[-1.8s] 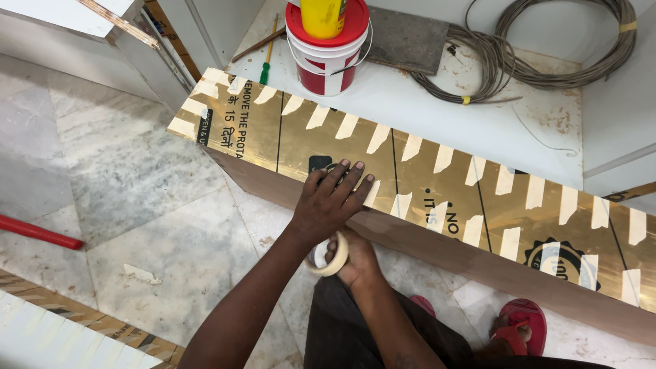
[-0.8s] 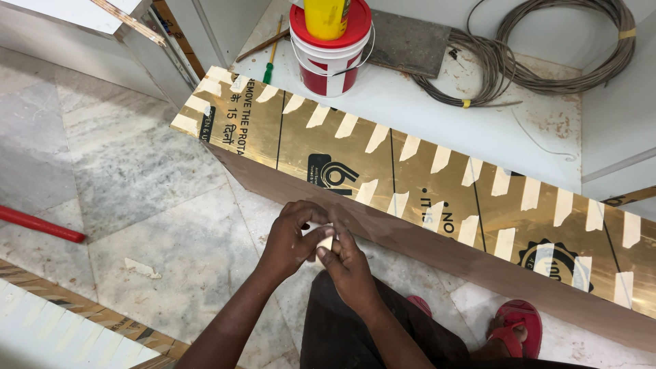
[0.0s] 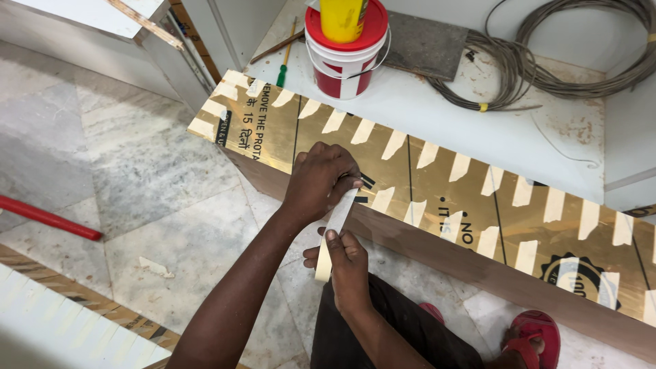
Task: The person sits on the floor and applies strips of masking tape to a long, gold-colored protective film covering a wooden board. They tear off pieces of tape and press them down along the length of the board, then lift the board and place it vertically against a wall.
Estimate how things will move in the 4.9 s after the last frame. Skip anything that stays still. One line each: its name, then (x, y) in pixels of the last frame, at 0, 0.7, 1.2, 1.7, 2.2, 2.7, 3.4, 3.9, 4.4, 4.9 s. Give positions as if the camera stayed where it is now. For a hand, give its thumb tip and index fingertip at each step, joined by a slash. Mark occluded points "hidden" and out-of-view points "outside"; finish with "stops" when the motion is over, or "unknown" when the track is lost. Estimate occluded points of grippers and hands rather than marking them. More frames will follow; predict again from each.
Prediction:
roll of masking tape: (324, 260) (323, 258) (331, 245) (336, 237) (336, 237) (331, 237) (331, 230) (332, 232) (330, 230) (326, 263)
left hand: (360, 184)/(354, 177) (361, 182)/(354, 176) (372, 182)/(363, 143) (354, 216)/(366, 171) (345, 205)/(362, 170) (345, 196)/(358, 171) stops
right hand: (331, 230)/(317, 232) (330, 229)/(316, 232) (337, 224)/(325, 226) (342, 214)/(332, 213) (342, 210)/(334, 208) (343, 207)/(334, 208) (347, 207)/(336, 204) (352, 208)/(343, 204) (352, 210)/(343, 203) (330, 242)/(324, 231)

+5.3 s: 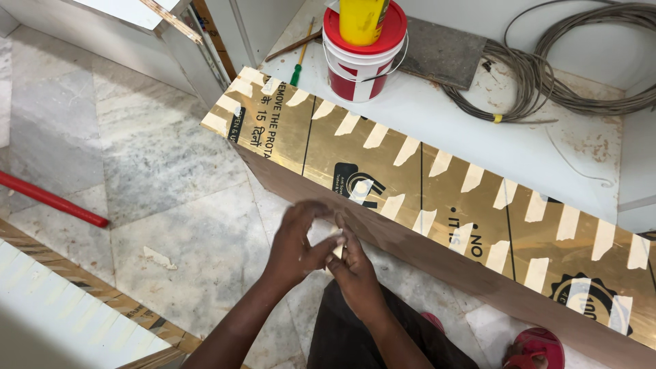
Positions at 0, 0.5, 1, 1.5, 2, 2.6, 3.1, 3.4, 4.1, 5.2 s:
roll of masking tape: (336, 251) (322, 268) (318, 256) (323, 251) (328, 244) (331, 239) (326, 237) (334, 237) (332, 234) (328, 231)
left hand: (338, 240)/(328, 213) (340, 205)/(334, 199) (355, 189)/(351, 184) (359, 194)/(362, 149) (368, 192)/(364, 161) (341, 218)/(356, 180) (338, 201)/(353, 176) (340, 201)/(349, 174) (340, 194)/(353, 173) (339, 194)/(351, 174)
right hand: (328, 259)/(339, 218) (326, 248)/(324, 235) (327, 227)/(321, 226) (335, 225)/(326, 227) (339, 218)/(327, 219) (341, 214)/(330, 211) (340, 209)/(332, 209) (340, 211)/(332, 213) (341, 207)/(334, 208) (345, 209)/(340, 207)

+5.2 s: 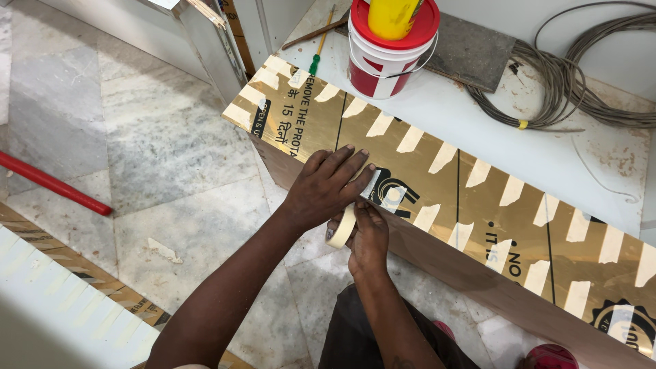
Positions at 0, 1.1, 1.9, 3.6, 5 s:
roll of masking tape: (341, 227) (338, 225) (338, 224) outside outside
long wooden board with gold film: (484, 232) (484, 232) (484, 232) hidden (519, 288)
right hand: (359, 204)/(353, 202) (354, 204)/(348, 199) (358, 206)/(351, 198) outside outside

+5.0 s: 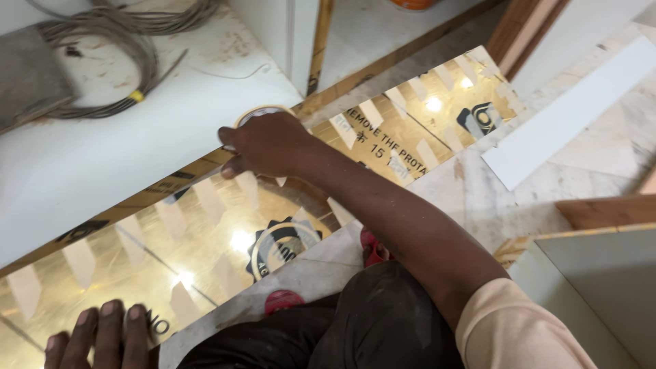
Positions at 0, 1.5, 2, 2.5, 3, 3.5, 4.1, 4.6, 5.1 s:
roll of masking tape: (264, 116) hidden (388, 106) (379, 133) outside outside outside outside outside
long wooden board with gold film: (220, 251) (265, 263) (303, 214) (333, 173) (313, 182) stops
left hand: (148, 333)/(132, 310) (213, 325)/(223, 292) (283, 271)/(290, 239) (324, 243)/(318, 220) outside outside outside outside outside
right hand: (225, 179)/(235, 148) (307, 185)/(323, 165) (360, 142)/(371, 110) (383, 137)/(379, 156) outside outside outside outside outside

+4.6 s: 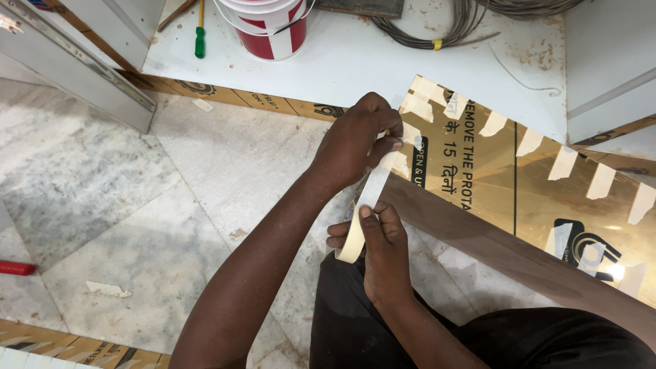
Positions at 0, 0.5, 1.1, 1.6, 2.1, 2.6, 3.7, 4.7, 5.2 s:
roll of masking tape: (352, 237) (356, 232) (358, 225) (374, 207) (372, 206) (374, 205) (372, 204) (350, 261) (398, 279)
left hand: (402, 147)/(397, 134) (409, 138)/(404, 106) (418, 134)/(401, 114) (399, 179)/(406, 138) (388, 181)/(406, 140) (388, 179)/(406, 140) (394, 177)/(406, 142) (392, 184)/(409, 142) (410, 216)/(393, 194)
right hand: (366, 208)/(359, 212) (374, 205)/(364, 208) (372, 198)/(364, 208) (382, 179)/(373, 181) (381, 180)/(373, 184) (384, 178)/(374, 177) (395, 179)/(387, 177) (367, 231)/(356, 231) (420, 257)/(408, 253)

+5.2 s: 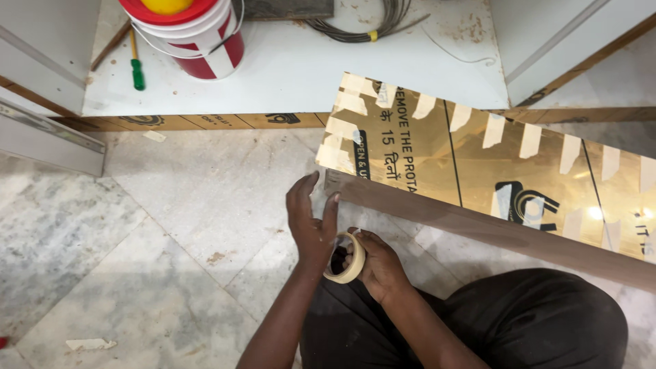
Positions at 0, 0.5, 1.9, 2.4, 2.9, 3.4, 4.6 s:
roll of masking tape: (343, 257) (345, 255) (404, 227) (403, 222) stops
left hand: (335, 193)/(316, 175) (332, 171)/(322, 161) (435, 163)/(429, 158) (435, 160)/(432, 150) (446, 154)/(433, 127) (444, 197)/(440, 163) (418, 187)/(436, 155)
right hand: (360, 232)/(350, 231) (363, 233)/(356, 232) (419, 210)/(412, 202) (418, 205)/(411, 198) (411, 202)/(397, 198) (413, 199)/(398, 203) (415, 191)/(399, 192)

